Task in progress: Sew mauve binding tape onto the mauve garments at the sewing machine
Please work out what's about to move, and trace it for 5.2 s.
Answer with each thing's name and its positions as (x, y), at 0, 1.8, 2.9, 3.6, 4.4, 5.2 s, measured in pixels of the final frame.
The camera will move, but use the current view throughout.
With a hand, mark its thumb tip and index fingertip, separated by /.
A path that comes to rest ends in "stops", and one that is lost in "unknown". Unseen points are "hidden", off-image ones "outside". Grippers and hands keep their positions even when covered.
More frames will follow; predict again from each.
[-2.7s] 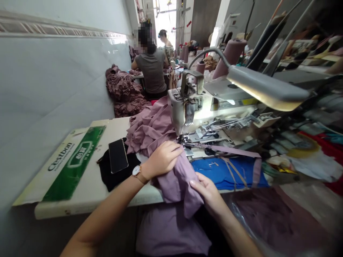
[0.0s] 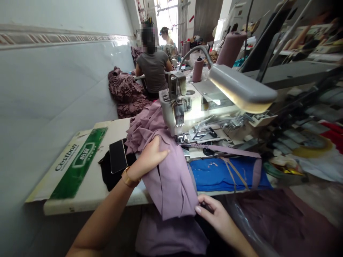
mauve garment: (169, 175) (158, 145) (153, 133) (145, 132) stops
mauve garment: (170, 236) (170, 236) (170, 236) (164, 230) (167, 234) (153, 199)
right hand: (195, 206)/(197, 209) (183, 178)/(178, 181) (183, 157)/(180, 148) (180, 211)/(174, 206) (183, 212)/(178, 215) (167, 176)/(167, 170)

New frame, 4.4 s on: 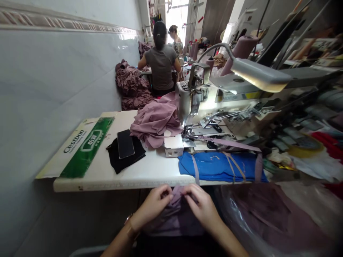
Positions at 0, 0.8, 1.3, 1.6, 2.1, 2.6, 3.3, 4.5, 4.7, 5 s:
mauve garment: (174, 209) (171, 172) (179, 177) (180, 176) (185, 175) (191, 172) (187, 171) (187, 187) (183, 183) (182, 176)
left hand: (172, 196)/(171, 199) (170, 136)/(172, 138) (183, 150)/(192, 145) (181, 149)/(187, 145) (183, 150)/(193, 144) (180, 146)/(188, 142) (180, 179)/(182, 196) (183, 208)/(183, 193) (178, 192)/(180, 179) (178, 165)/(179, 157)
right hand: (187, 195)/(183, 197) (176, 160)/(175, 156) (185, 178)/(186, 177) (184, 160)/(184, 151) (193, 165)/(194, 153) (199, 168)/(199, 170) (200, 172)/(199, 176) unknown

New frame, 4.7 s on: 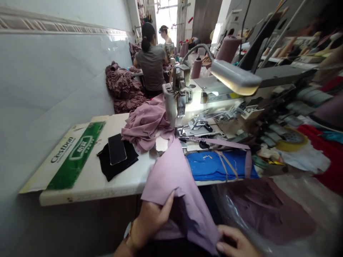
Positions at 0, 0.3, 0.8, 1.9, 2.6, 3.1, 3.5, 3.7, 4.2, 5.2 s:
mauve garment: (176, 186) (175, 179) (173, 167) (164, 146) (163, 143) (158, 129) (152, 123) (146, 151) (167, 164) (166, 163)
left hand: (171, 196)/(172, 183) (170, 169)/(170, 160) (162, 138)/(163, 142) unknown
right hand: (218, 246)/(216, 246) (207, 223)/(209, 228) (200, 201)/(196, 188) (183, 157)/(181, 157) (185, 166)/(183, 165) (183, 153)/(178, 147) (180, 151)/(176, 146) (169, 164)/(164, 163) (177, 176)/(173, 172) (182, 160)/(179, 145)

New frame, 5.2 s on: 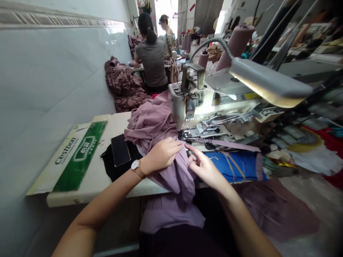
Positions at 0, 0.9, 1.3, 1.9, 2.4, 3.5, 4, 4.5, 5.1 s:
mauve garment: (171, 166) (174, 161) (169, 159) (172, 179) (175, 184) (177, 164) (170, 152) (165, 144) (164, 147)
left hand: (177, 151)/(186, 148) (173, 146)/(179, 141) (177, 181)/(180, 194) (151, 171)/(155, 169) (164, 179)/(165, 174) (172, 138)/(164, 123) unknown
right hand: (189, 163)/(185, 146) (190, 166)/(190, 163) (185, 171)/(180, 163) (192, 237)/(189, 233) (211, 241)/(209, 242) (204, 193)/(202, 183) (194, 172)/(192, 172) (184, 164)/(181, 163) (186, 163)/(182, 168)

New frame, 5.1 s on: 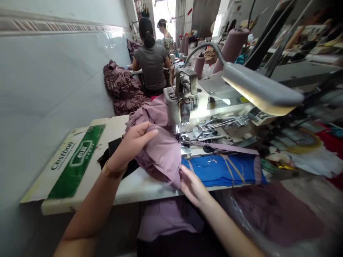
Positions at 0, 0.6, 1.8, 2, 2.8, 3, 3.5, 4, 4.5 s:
mauve garment: (162, 151) (165, 152) (161, 137) (153, 133) (150, 133) (148, 129) (146, 131) stops
mauve garment: (169, 220) (169, 220) (169, 220) (169, 220) (169, 220) (164, 220) (171, 218) (168, 220) (168, 201)
left hand: (157, 131)/(152, 136) (158, 128)/(155, 133) (152, 111)/(153, 108) (174, 155)/(182, 147) (159, 137)/(159, 130) (151, 137)/(153, 132) (165, 211)/(169, 205) (169, 196)/(173, 192) (172, 154)/(176, 140)
right hand: (184, 168)/(180, 172) (192, 169)/(187, 176) (187, 159)/(184, 154) (186, 157)/(182, 152) (184, 177)/(180, 177) (180, 210)/(179, 210) (182, 214)/(179, 214) (181, 203)/(181, 200) (185, 174)/(185, 167)

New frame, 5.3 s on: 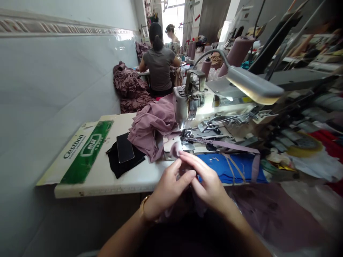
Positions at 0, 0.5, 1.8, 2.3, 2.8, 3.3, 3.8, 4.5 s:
mauve garment: (180, 196) (179, 191) (176, 185) (177, 177) (181, 174) (179, 171) (179, 172) (170, 161)
left hand: (192, 171)/(193, 161) (184, 163)/(182, 162) (178, 150)/(185, 147) (180, 151)/(188, 146) (180, 148)/(188, 143) (177, 137)/(182, 134) (179, 186)/(184, 197) (169, 172)/(164, 187)
right hand: (191, 171)/(182, 156) (197, 172)/(194, 156) (186, 158)/(186, 150) (189, 165)/(189, 161) (193, 168)/(190, 164) (190, 155)/(189, 148) (197, 196)/(196, 199) (184, 181)/(181, 177)

